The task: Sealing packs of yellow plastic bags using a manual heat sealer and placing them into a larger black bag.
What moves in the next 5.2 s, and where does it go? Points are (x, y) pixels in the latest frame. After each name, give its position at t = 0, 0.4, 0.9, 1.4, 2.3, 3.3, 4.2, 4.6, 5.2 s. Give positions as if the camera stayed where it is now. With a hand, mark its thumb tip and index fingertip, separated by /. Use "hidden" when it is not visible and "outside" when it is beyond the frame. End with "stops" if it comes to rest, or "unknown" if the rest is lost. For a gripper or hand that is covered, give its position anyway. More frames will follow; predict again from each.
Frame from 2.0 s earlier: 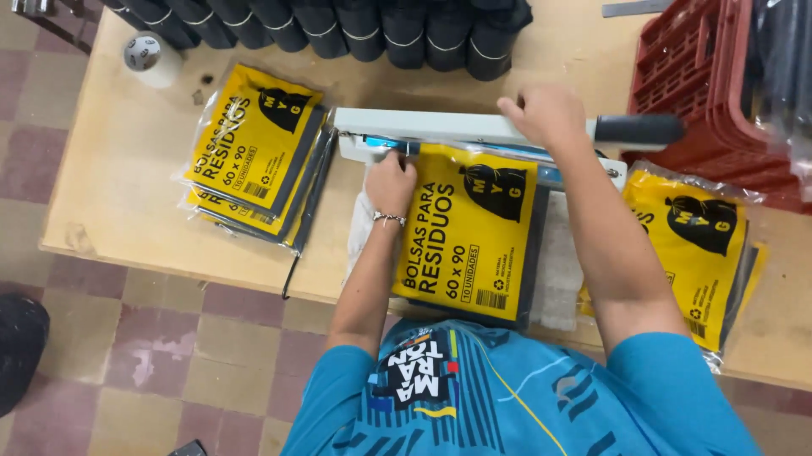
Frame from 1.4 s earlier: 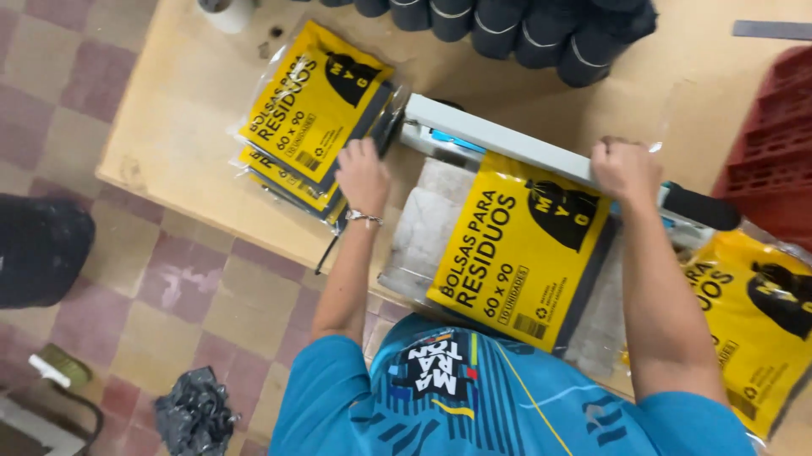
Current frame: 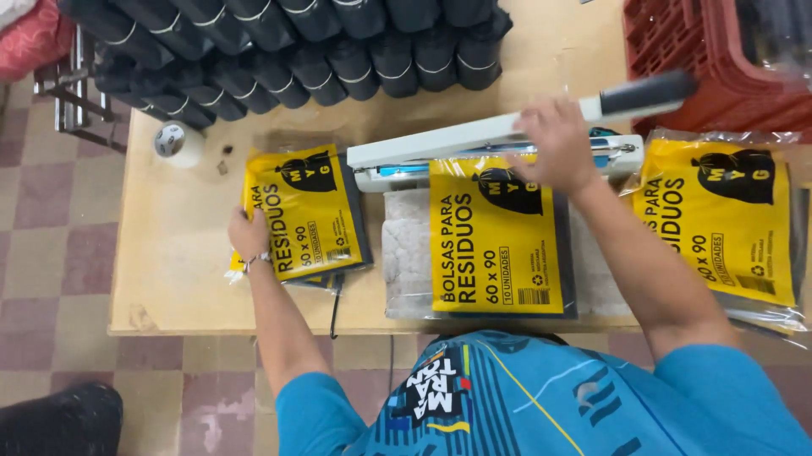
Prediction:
white heat sealer arm with black handle: (514, 127) (519, 122) (519, 122) (519, 122) (510, 122) (500, 150) (500, 146) (525, 115) (525, 115)
yellow pack of trash bags: (500, 237) (495, 236) (643, 229) (704, 223) stops
yellow pack of trash bags: (302, 213) (282, 227) (452, 245) (542, 247) (497, 236) (500, 236) (500, 236) (502, 235) (564, 246)
yellow pack of trash bags: hidden (306, 216) (306, 216) (306, 216) (306, 216) (286, 209) (292, 215) stops
left hand: (259, 210)/(254, 220) (254, 231)/(254, 250) (396, 288)/(389, 316) (457, 251)/(451, 267) (424, 181)/(422, 189) (262, 212)/(254, 213) (247, 204)/(247, 204) (251, 204)/(245, 205) (253, 214)/(243, 210)
right hand: (495, 151)/(514, 126) (531, 209)/(552, 196) (724, 218)/(738, 210) (588, 221)/(599, 206) (521, 141)/(532, 139) (518, 119)/(526, 130) (516, 114)/(531, 126) (525, 197)/(548, 186) (597, 249)/(606, 241)

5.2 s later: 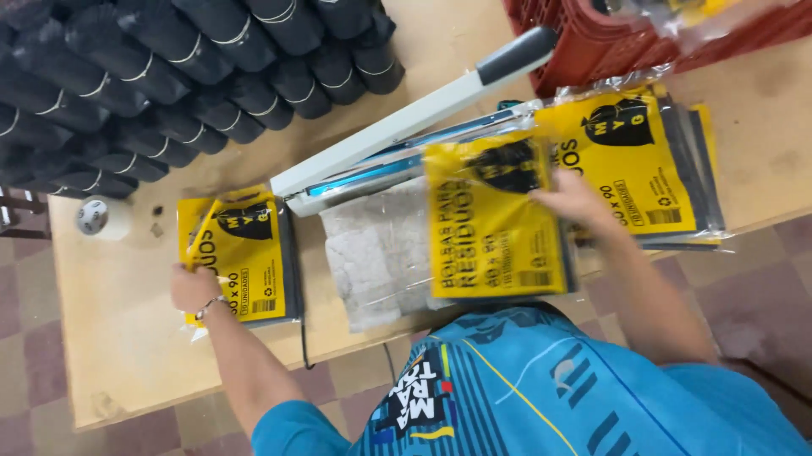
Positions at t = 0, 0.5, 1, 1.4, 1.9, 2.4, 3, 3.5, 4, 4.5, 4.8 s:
yellow pack of trash bags: (497, 218) (619, 159) stops
yellow pack of trash bags: (239, 256) (259, 258) (420, 232) (425, 219) (420, 226) (422, 221) (428, 218) stops
yellow pack of trash bags: hidden hidden (231, 246) (231, 246) (231, 246) (231, 246) (231, 246) (231, 246) (221, 238) (259, 246) (270, 254)
left hand: (197, 267)/(186, 265) (210, 265)/(205, 268) (359, 244)/(335, 242) (363, 212)/(361, 217) (504, 248)/(494, 212) (352, 197)/(325, 196) (345, 188)/(341, 194) (335, 184)/(338, 191) (280, 247)/(257, 241) (295, 244)/(286, 242) (248, 257)/(219, 267)
right hand: (519, 213)/(528, 202) (510, 180)/(514, 147) (463, 193)/(460, 161) (465, 152)/(468, 144) (445, 143)/(447, 140) (452, 141)/(454, 139) (439, 128)/(449, 128) (410, 102)/(431, 109) stops

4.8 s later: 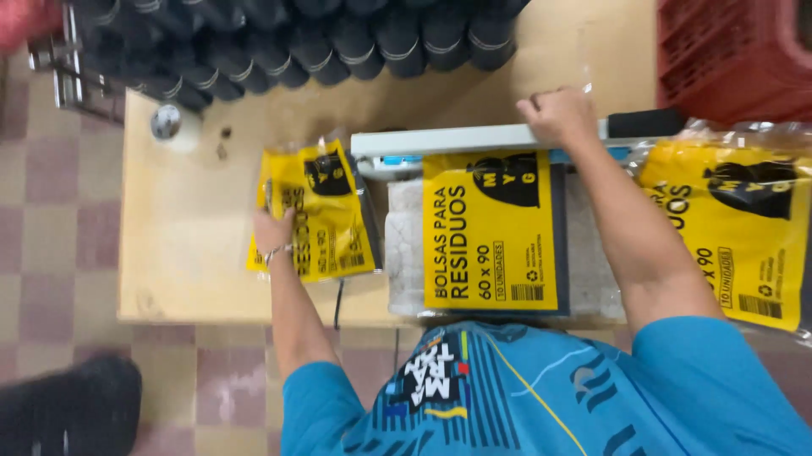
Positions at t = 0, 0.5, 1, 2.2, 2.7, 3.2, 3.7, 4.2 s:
white heat sealer arm with black handle: (514, 136) (523, 105) (523, 105) (523, 105) (523, 105) (523, 105) (521, 110) (503, 131)
yellow pack of trash bags: (495, 232) (491, 227) (481, 223) (714, 216) (714, 216) (725, 214) (738, 211) (738, 211)
yellow pack of trash bags: (320, 213) (321, 218) (313, 234) (509, 244) (498, 226) (500, 224) (497, 222) (498, 229)
left hand: (298, 211)/(269, 212) (295, 217)/(274, 218) (271, 234)/(258, 236) (447, 195)/(438, 198) (422, 171)/(419, 178) (423, 171)/(419, 177) (417, 168)/(419, 178) (415, 167)/(416, 182)
right hand: (517, 102)/(532, 112) (530, 171)/(541, 163) (536, 181)/(547, 175) (564, 175)/(564, 177) (564, 146)/(571, 146) (635, 198)/(647, 179) (565, 73)/(578, 82) (523, 111)/(552, 120)

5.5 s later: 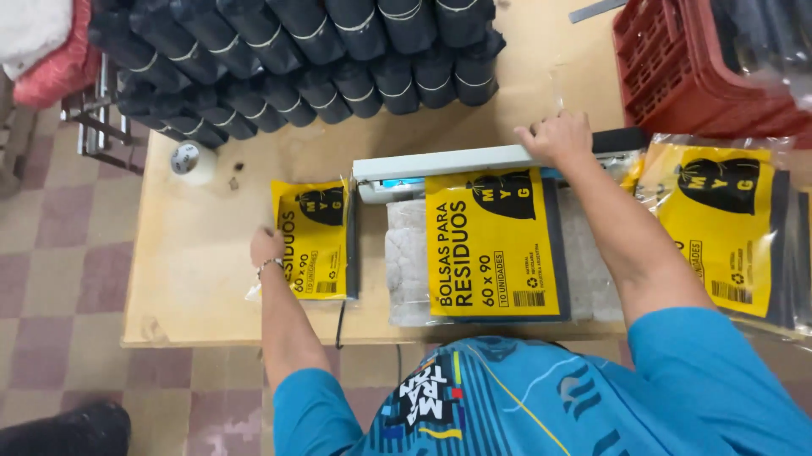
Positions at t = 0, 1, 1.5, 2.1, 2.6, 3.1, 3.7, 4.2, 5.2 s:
white heat sealer arm with black handle: (497, 156) (512, 141) (512, 141) (512, 141) (512, 141) (507, 139) (485, 169) (480, 176) (499, 139)
yellow pack of trash bags: (497, 244) (489, 255) (736, 234) (722, 225) stops
yellow pack of trash bags: (315, 238) (318, 240) (493, 269) (508, 272) (495, 249) (493, 248) (495, 255) (493, 255) (505, 252)
left hand: (283, 232)/(274, 234) (264, 269)/(252, 284) (430, 290)/(421, 264) (436, 222)/(433, 229) (419, 203)/(417, 206) (417, 197)/(416, 207) (424, 201)/(420, 215) (431, 216)/(426, 228) (443, 215)/(438, 223)
right hand: (518, 130)/(537, 135) (540, 236)/(541, 235) (639, 261)/(661, 195) (554, 204)/(552, 205) (546, 177)/(555, 182) (496, 112)/(518, 112) (508, 135)/(523, 153) (509, 137)/(526, 159) (511, 120)/(515, 118)

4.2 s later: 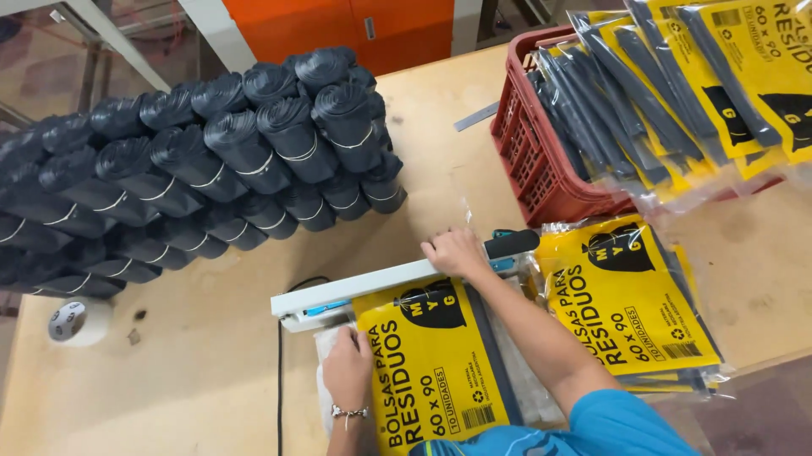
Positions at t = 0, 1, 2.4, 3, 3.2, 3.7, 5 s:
white heat sealer arm with black handle: (406, 274) (416, 237) (316, 224) (316, 224) hidden hidden hidden
yellow pack of trash bags: (431, 367) (443, 391) outside outside outside outside outside
left hand: (362, 333)/(360, 346) (374, 331)/(370, 340) (803, 450)/(770, 420) outside (808, 291)/(809, 284) (797, 270)/(759, 243) outside
right hand: (423, 243)/(443, 259) (417, 241)/(421, 237) outside outside outside outside outside

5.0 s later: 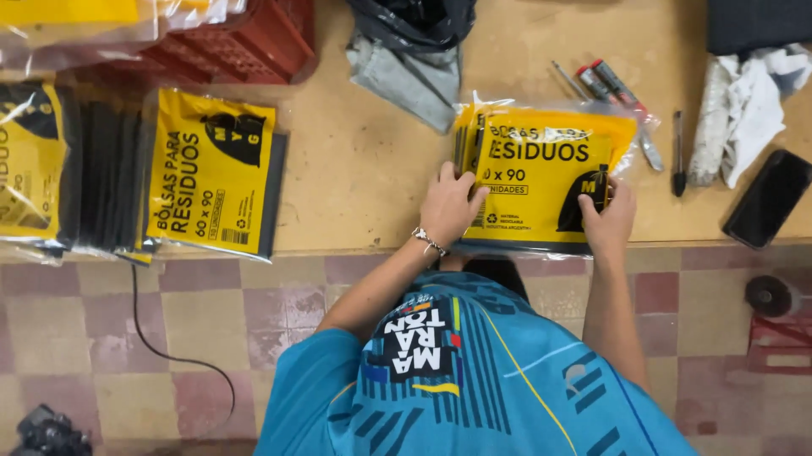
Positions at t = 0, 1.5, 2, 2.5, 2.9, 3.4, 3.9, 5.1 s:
yellow pack of trash bags: (28, 162) hidden hidden hidden hidden hidden hidden (11, 139)
yellow pack of trash bags: (213, 174) (213, 174) (213, 174) (213, 174) (213, 174) (213, 174) (244, 181) (267, 182)
stack of yellow trash bag packs: (543, 177) (550, 165) (551, 165) (549, 167) (550, 170) (540, 172) (550, 161) (550, 161)
left hand: (487, 191)/(470, 188) (490, 184)/(465, 173) (494, 186)/(469, 172) (497, 186)/(477, 177) (499, 186)/(474, 176) (416, 179)/(378, 169) (307, 205)/(311, 181) (32, 207)/(42, 213)
right hand: (579, 196)/(609, 177) (585, 211)/(609, 179) (585, 210)/(608, 180) (581, 211)/(605, 180) (580, 210)/(606, 179) (584, 209)/(616, 174) (436, 199)/(434, 172) (374, 187)/(373, 170)

